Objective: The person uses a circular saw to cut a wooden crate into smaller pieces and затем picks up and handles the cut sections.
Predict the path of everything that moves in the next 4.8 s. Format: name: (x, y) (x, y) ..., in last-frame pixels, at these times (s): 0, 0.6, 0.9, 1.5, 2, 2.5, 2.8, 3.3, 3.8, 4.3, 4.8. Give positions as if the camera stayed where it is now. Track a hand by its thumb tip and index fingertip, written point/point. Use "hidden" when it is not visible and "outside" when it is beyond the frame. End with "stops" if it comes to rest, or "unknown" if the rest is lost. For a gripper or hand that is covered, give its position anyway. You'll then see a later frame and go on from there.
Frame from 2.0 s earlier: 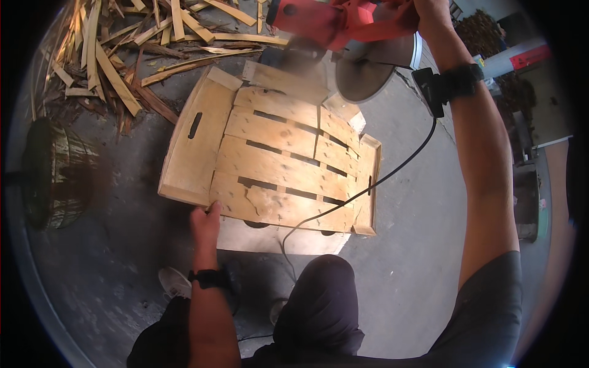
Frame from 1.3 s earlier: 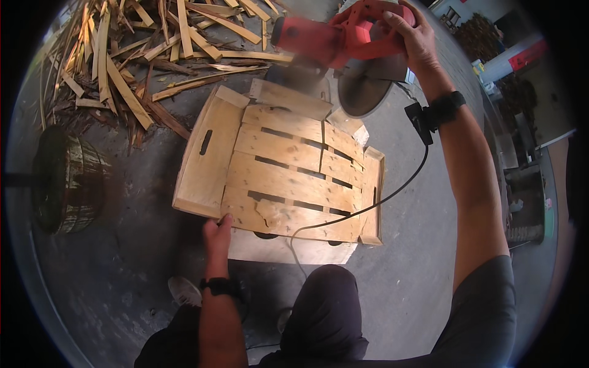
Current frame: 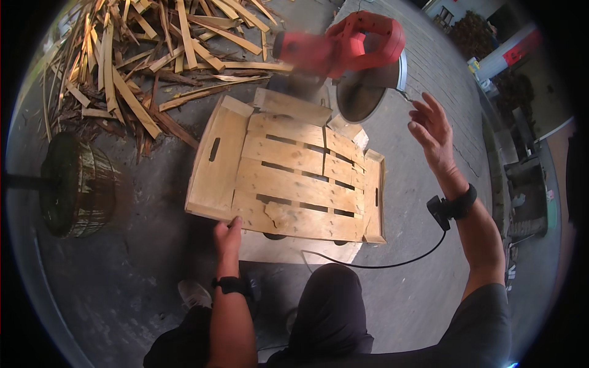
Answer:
slatted wooden crate: (294, 177) (301, 185) (301, 185) (301, 184) (302, 189) (306, 189) (305, 188) (302, 186) (301, 187) (307, 191) (307, 192)
right hand: (408, 123)/(420, 95) (411, 296)/(414, 289) (354, 266)/(359, 261) (359, 237)/(360, 238) (358, 243)/(356, 246) (376, 236)/(375, 243) (383, 234)/(380, 241) (377, 233)/(376, 239) (370, 239)/(369, 244) (367, 232)/(366, 236) (394, 210)/(398, 206)

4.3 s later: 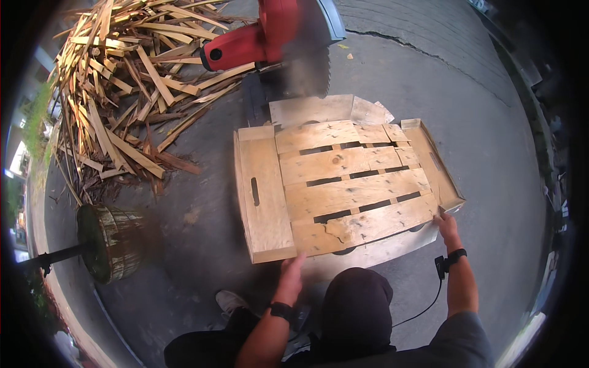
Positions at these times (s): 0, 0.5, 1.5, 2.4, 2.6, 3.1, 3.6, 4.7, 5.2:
slatted wooden crate: (348, 184) (347, 186) (348, 176) (356, 171) (353, 170) (356, 167) (358, 163) (344, 164) (354, 168)
red circular chop saw: (281, 37) (281, 37) (313, 31) (325, 26) (322, 26) (323, 17) (331, 40) (340, 64) (341, 66)
left hand: (300, 250)/(304, 247) (314, 254)/(313, 250) (320, 245)/(319, 241) (331, 242)/(329, 238) (329, 240)/(328, 236) (333, 238)/(331, 234) (334, 232)/(332, 230) (330, 211)/(337, 219) (354, 200)/(355, 199)
right hand: (435, 213)/(435, 217) (462, 179)/(465, 170) outside outside outside outside (317, 6)/(316, 12) (341, 80)/(337, 61) (346, 88)/(339, 71)

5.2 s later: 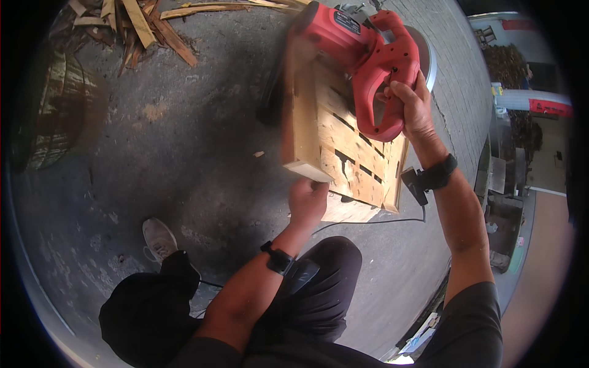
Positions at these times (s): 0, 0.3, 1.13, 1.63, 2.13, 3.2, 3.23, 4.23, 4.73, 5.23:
slatted wooden crate: (341, 147) (349, 147) (345, 136) (344, 133) (340, 129) (340, 134) (340, 134) (337, 143) (330, 148) (325, 150)
red circular chop saw: (370, 61) (370, 61) (394, 38) (403, 21) (407, 6) (402, 9) (402, 9) (382, 16) stops
left hand: (326, 176)/(324, 175) (342, 175)/(337, 172) (307, 170)/(307, 168) (304, 179)/(293, 167) (281, 177)/(278, 172) (242, 154)/(243, 140) (242, 154)/(243, 139) (239, 144)/(243, 146) (234, 148)/(237, 150) (235, 158)/(239, 159)
right hand: (393, 82)/(392, 67) (392, 84)/(391, 67) (446, 26)/(435, 30) (465, 18)/(468, 9) (472, 4)/outside (468, 6)/(482, 1) (468, 7)/(483, 2) (380, 208)/(377, 205) (345, 221)/(334, 225) (353, 224)/(344, 218)

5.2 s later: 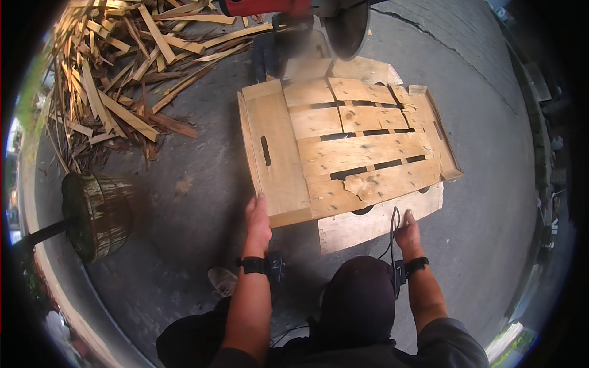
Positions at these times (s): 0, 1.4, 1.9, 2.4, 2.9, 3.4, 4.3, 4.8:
slatted wooden crate: (348, 149) (375, 122) (376, 130) (373, 130) (366, 121) (363, 123) (362, 105) (362, 116)
left hand: (262, 192)/(269, 191) (304, 115)/(292, 116) (351, 175)/(347, 175) (319, 156)/(317, 165) (295, 143)/(294, 149) (311, 153)/(310, 156) (294, 134)/(295, 140) (286, 123)/(288, 130)
right hand: (411, 210)/(401, 207) (387, 195)/(383, 199) (383, 194)/(369, 201) (417, 246)/(409, 251) (451, 189)/(446, 198) (450, 198)/(446, 205) (484, 42)/(481, 46) unknown

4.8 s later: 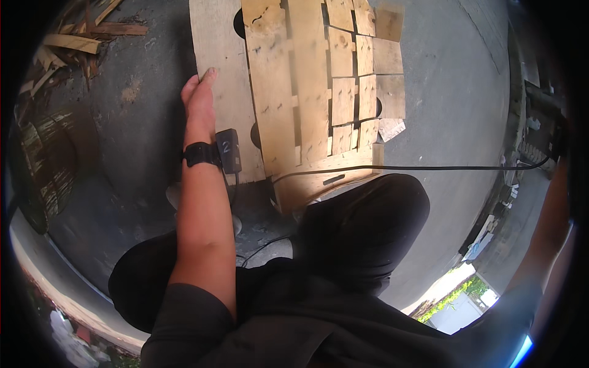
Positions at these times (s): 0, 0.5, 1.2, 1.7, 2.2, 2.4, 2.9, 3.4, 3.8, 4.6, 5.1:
slatted wooden crate: (299, 83) (290, 92) (290, 96) (289, 110) (287, 114) (289, 101) (298, 58) (294, 61) (294, 62) (302, 56) (296, 54)
left hand: (212, 68)/(214, 70) (216, 62)/(213, 64) (211, 59)/(209, 63) (204, 50)/(209, 54) (204, 51)/(200, 55) (199, 50)/(195, 57) (199, 67)/(201, 70) (205, 69)/(209, 72) (203, 71)/(206, 74) (213, 66)/(215, 73) (210, 69)/(211, 73)

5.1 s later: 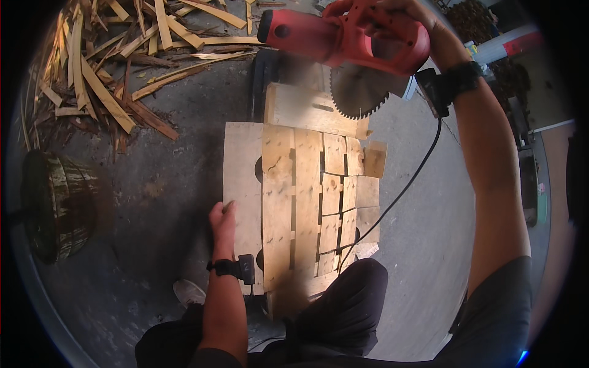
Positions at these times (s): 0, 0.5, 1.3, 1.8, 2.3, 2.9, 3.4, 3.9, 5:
slatted wooden crate: (304, 198) (307, 197) (308, 195) (305, 196) (307, 197) (302, 201) (294, 208) (299, 214) (303, 204)
red circular chop saw: (346, 44) (350, 45) (353, 48) (348, 63) (339, 83) (337, 89) (328, 95) (318, 98) (348, 76)
left hand: (234, 202)/(234, 206) (237, 202)/(235, 210) (238, 199)/(238, 206) (236, 199)/(237, 205) (237, 195)/(237, 201) (236, 189)/(238, 193) (243, 184)/(242, 187) (251, 186)/(249, 191) (229, 191)/(226, 193)
right hand: (383, 6)/(351, 5) (383, 3)/(351, 1) (384, 12)/(352, 10) (382, 30)/(353, 24) (364, 79)/(357, 65) (356, 108)/(356, 86) (343, 124)/(346, 100) (332, 130)/(339, 105) (385, 80)/(392, 47)

